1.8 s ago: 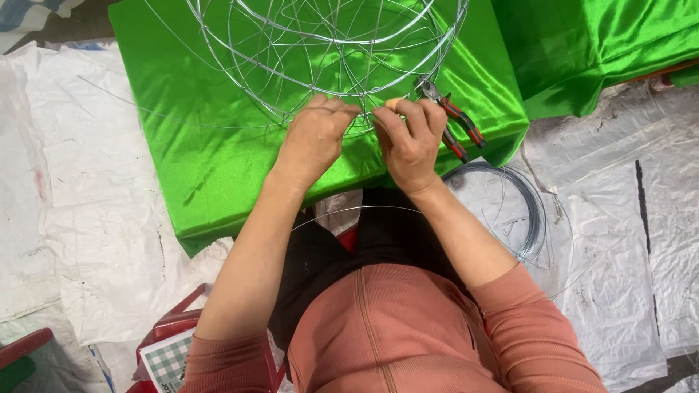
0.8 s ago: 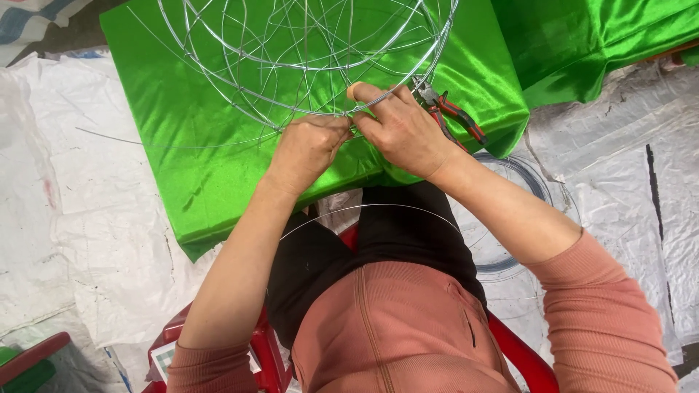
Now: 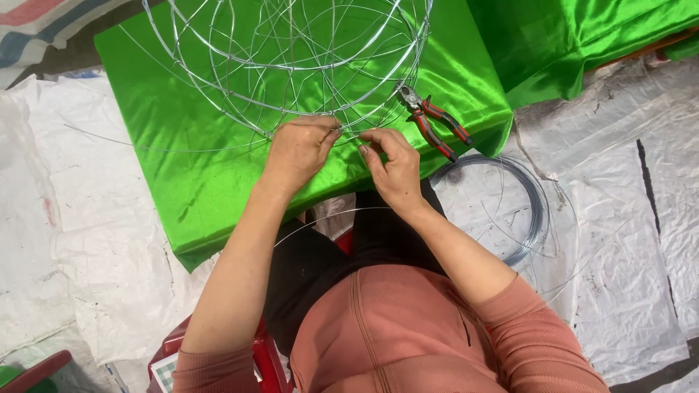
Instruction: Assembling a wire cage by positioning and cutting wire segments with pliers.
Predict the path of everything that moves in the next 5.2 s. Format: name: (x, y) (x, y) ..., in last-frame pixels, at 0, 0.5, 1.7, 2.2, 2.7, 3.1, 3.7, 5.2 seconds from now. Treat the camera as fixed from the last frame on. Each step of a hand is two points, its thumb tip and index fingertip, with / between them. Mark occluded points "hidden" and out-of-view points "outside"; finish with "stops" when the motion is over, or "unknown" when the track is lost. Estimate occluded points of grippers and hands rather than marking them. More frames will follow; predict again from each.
round silver wire cage: (293, 49) (293, 49) (298, 59) (317, 62) (334, 68) (331, 76) (333, 80) (336, 79)
red and black pliers: (430, 120) (430, 120) (424, 164) (380, 160) (382, 146) (391, 145) (400, 145) (405, 144)
left hand: (341, 132)/(338, 132) (341, 134)/(345, 122) (336, 135)/(339, 121) (341, 132)/(345, 132) (335, 137)/(346, 140) (331, 140)/(342, 147) (336, 140)/(347, 133) (335, 143)/(346, 143)
right hand: (362, 144)/(361, 134) (358, 148)/(355, 137) (425, 193)/(433, 187) (402, 189)/(384, 180) (406, 155)/(402, 158) (414, 156)/(413, 162) (439, 177)/(431, 166) (437, 158)/(425, 163)

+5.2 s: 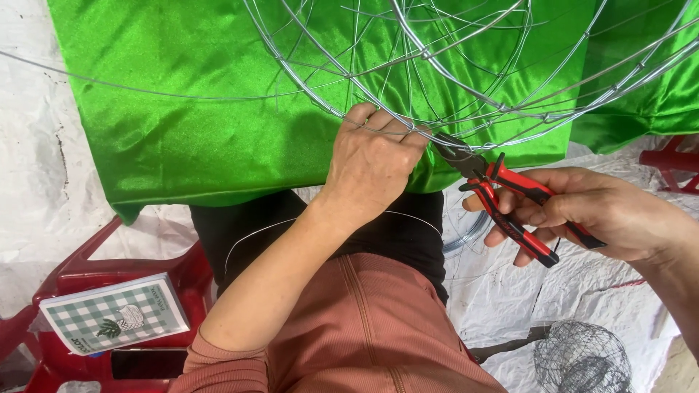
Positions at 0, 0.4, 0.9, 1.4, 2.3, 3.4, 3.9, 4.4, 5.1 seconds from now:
round silver wire cage: (442, 55) (441, 56) (440, 52) (442, 50) (439, 47) (441, 49) (438, 39) (417, 40) (417, 36)
red and black pliers: (505, 193) (500, 193) (502, 188) (500, 186) (503, 194) (475, 170) (486, 192) (445, 146) (449, 147)
left hand: (400, 138)/(414, 145) (395, 137)/(409, 151) (405, 139)/(424, 137) (433, 146)/(434, 142) (410, 137)/(411, 156) (420, 139)/(417, 150) (417, 146)/(435, 139) (392, 105)/(453, 83) (442, 119)/(439, 110)
right hand: (525, 219)/(503, 214) (516, 213)/(474, 200) (522, 214)/(478, 200) (509, 218)/(476, 205) (513, 223)/(477, 193) (501, 210)/(492, 180) (493, 229)/(490, 198) (436, 165)/(455, 143) (414, 120)/(415, 127)

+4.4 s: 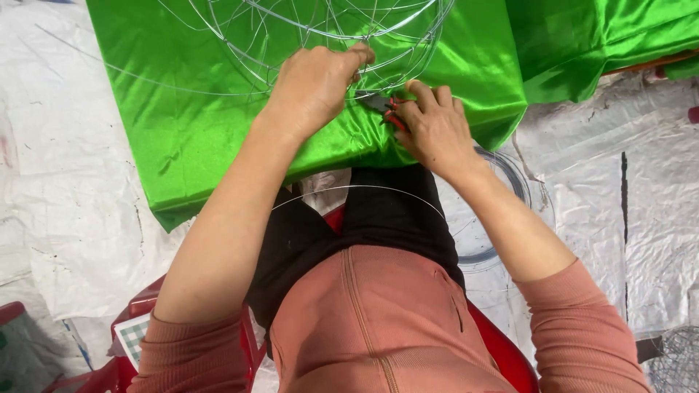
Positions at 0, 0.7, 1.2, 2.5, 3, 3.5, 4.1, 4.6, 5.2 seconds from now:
round silver wire cage: (328, 27) (323, 23) (318, 23) (309, 45) (281, 36) (283, 23) (312, 24) (303, 28) (296, 14)
left hand: (328, 80)/(370, 52) (361, 75)/(361, 72) (352, 94)/(351, 83) (349, 80)/(348, 98) (301, 19)/(292, 21) (305, 54)/(301, 28) (311, 96)/(326, 81) (331, 101)/(340, 106) (341, 98)/(341, 93)
right hand: (397, 132)/(405, 108) (353, 90)/(352, 93) (368, 106)/(369, 93) (350, 48)/(341, 50) unknown

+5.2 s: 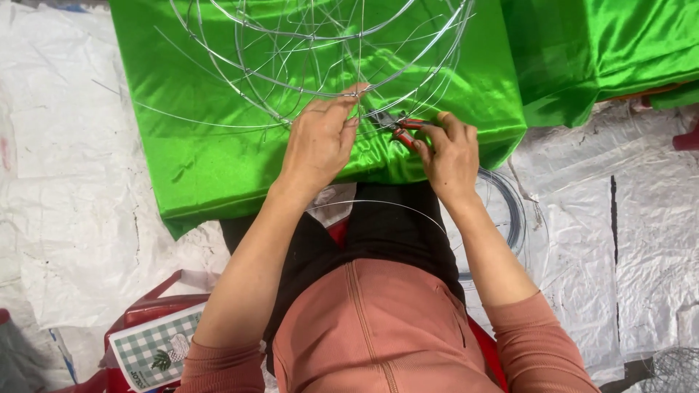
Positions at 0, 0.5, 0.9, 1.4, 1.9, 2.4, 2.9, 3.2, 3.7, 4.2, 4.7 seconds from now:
round silver wire cage: (322, 44) (323, 40) (338, 44) (343, 49) (344, 50) (347, 50) (342, 54) (343, 51) (348, 50) (355, 48) (347, 52)
red and black pliers: (406, 131) (416, 144) (410, 191) (405, 164) (405, 163) (405, 156) (418, 162) (419, 163) (416, 159) (431, 158) (421, 159)
left hand: (358, 120)/(358, 116) (354, 120)/(362, 128) (368, 127)/(369, 136) (370, 129)/(371, 129) (366, 126)/(373, 126) (364, 126)/(377, 125) (372, 121)/(384, 125) (375, 122)/(384, 126) (367, 132)/(370, 148) (389, 144)/(385, 140) (385, 127)/(392, 126)
right hand: (418, 142)/(424, 129) (422, 164)/(430, 160) (410, 231)/(418, 218) (422, 188)/(415, 175) (422, 181)/(416, 170) (423, 174)/(416, 163) (436, 190)/(419, 167) (438, 203)/(419, 179) (431, 206)/(416, 179) (454, 200)/(436, 174) (450, 178)/(429, 161)

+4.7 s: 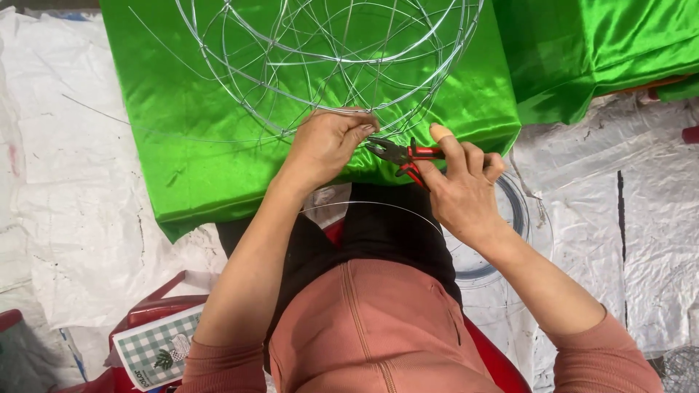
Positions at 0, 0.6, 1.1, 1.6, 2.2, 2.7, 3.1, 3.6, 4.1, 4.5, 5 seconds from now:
round silver wire cage: (330, 52) (336, 53) (341, 52) (354, 55) (342, 60) (338, 58) (329, 45) (327, 36) (310, 29) (304, 43) (307, 37)
red and black pliers: (410, 158) (405, 149) (406, 150) (394, 157) (384, 164) (424, 169) (471, 111) (441, 87) stops
left hand: (371, 127)/(379, 126) (376, 120)/(385, 120) (334, 164)/(333, 151) (352, 147)/(359, 140) (364, 151)/(366, 141) (351, 131)/(368, 123) (341, 108)/(363, 106) (334, 98)/(354, 97) (339, 111)/(346, 135) (334, 119)/(351, 139) (340, 110)/(361, 119)
right hand: (440, 176)/(418, 160) (439, 174)/(421, 157) (435, 183)/(416, 160) (416, 202)/(391, 181) (396, 215)/(391, 196) (428, 212)/(422, 172) (453, 144)/(466, 118) (415, 111)/(409, 101) (326, 59)/(330, 87) (328, 38)/(328, 67) (326, 24)/(326, 5)

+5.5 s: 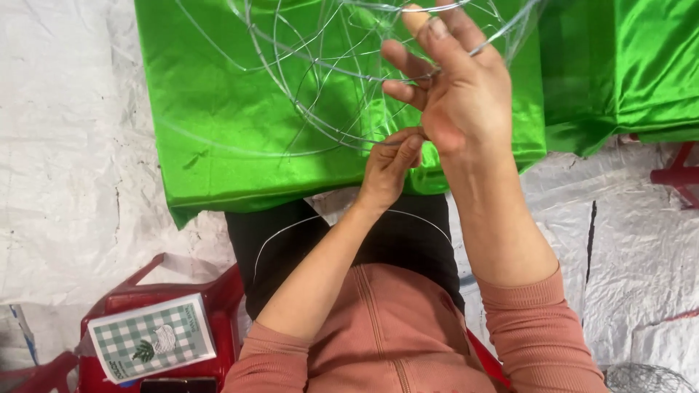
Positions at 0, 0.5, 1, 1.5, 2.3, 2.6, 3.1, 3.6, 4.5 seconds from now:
round silver wire cage: (388, 57) (400, 56) (408, 43) (401, 35) (393, 37) (395, 53) (411, 78) (411, 88) (409, 79)
red and black pliers: (487, 111) (487, 111) (487, 111) (487, 111) (487, 111) (475, 106) (511, 173) (452, 195) (426, 192)
left hand: (417, 140)/(434, 138) (407, 130)/(433, 121) (422, 147)/(419, 127) (422, 133)/(419, 137) (423, 136)/(423, 136) (414, 136)/(430, 106) (443, 126)/(437, 89) (436, 114)/(449, 105) (450, 123)/(453, 123)
right hand: (431, 25)/(432, 4) (451, 85)/(430, 66) (462, 106)/(433, 98) (441, 102)/(419, 94) (485, 138)/(485, 127) (458, 137)/(475, 126) (515, 184)/(504, 176) (442, 234)/(434, 200) (419, 241)/(423, 215)

